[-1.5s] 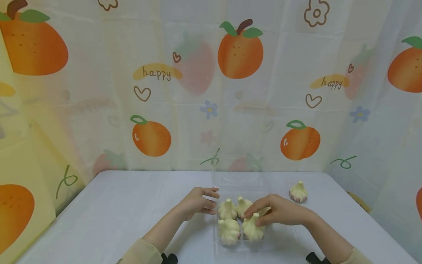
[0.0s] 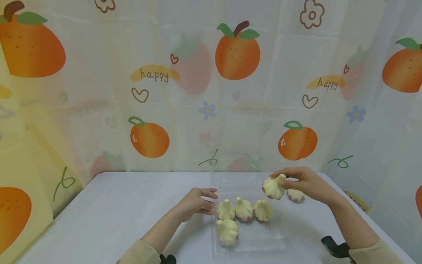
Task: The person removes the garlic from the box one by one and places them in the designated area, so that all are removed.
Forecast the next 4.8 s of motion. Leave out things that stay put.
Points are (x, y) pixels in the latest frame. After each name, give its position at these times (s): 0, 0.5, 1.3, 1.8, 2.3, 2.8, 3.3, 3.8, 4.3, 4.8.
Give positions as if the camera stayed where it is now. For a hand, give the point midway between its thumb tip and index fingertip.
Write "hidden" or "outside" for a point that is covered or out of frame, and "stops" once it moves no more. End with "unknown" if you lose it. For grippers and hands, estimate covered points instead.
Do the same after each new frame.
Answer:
white garlic bulb: (274, 188) (291, 173) (311, 174) (315, 183) (316, 187) (316, 191) stops
right hand: (271, 180) (287, 167) (309, 166) (313, 176) (315, 180) (315, 183) (314, 184) (314, 184) (317, 176) (314, 162)

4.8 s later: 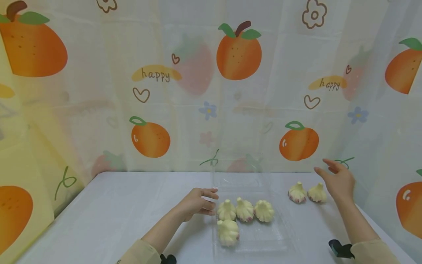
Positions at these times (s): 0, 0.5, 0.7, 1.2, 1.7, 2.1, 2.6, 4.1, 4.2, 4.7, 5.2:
right hand: (316, 163) (293, 161) (285, 162) (268, 170) (249, 182) (236, 195) (224, 210) (219, 229) stops

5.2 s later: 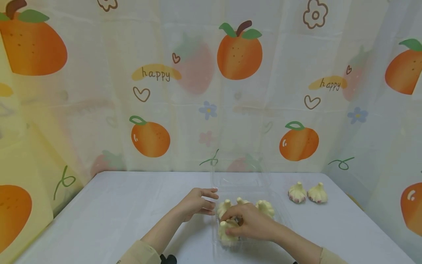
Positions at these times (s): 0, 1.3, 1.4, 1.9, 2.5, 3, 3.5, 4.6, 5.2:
white garlic bulb: (228, 233) (243, 208) (246, 207) (256, 190) (273, 179) (290, 170) (312, 165) (338, 177) (341, 185)
right hand: (219, 227) (236, 201) (238, 199) (250, 185) (268, 171) (287, 164) (311, 160) (338, 171) (342, 179)

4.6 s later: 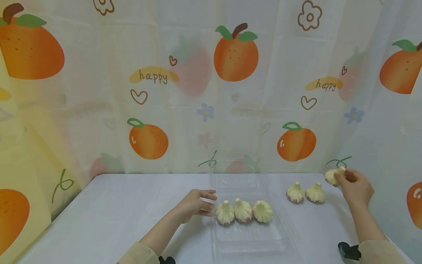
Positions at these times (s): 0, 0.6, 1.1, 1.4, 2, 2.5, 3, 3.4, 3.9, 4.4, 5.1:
white garlic bulb: (335, 177) (338, 184) (336, 192) stops
right hand: (336, 171) (339, 179) (336, 186) (335, 187) (335, 188) (334, 188) (333, 186) (334, 185) (327, 168) (296, 163) (272, 171)

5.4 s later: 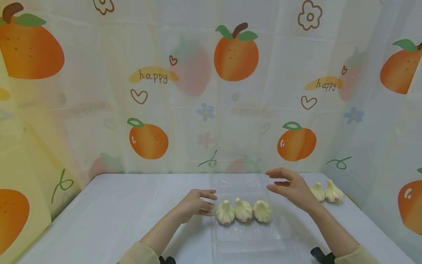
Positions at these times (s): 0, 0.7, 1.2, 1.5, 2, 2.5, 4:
white garlic bulb: (262, 211) (262, 211) (262, 211) (262, 211) (262, 212) (263, 212) (266, 202)
right hand: (262, 180) (253, 195) (252, 202) (252, 204) (253, 207) (253, 206) (259, 196)

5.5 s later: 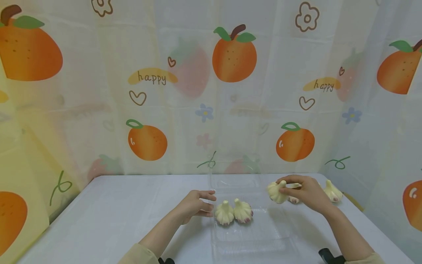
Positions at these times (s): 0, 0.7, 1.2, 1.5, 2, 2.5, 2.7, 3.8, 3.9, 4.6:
white garlic bulb: (278, 192) (294, 191) (301, 196) (303, 200) (305, 207) (304, 210) (304, 211) (302, 212) stops
right hand: (273, 187) (288, 185) (295, 190) (298, 193) (299, 199) (299, 202) (298, 203) (296, 204) (296, 204) (293, 201)

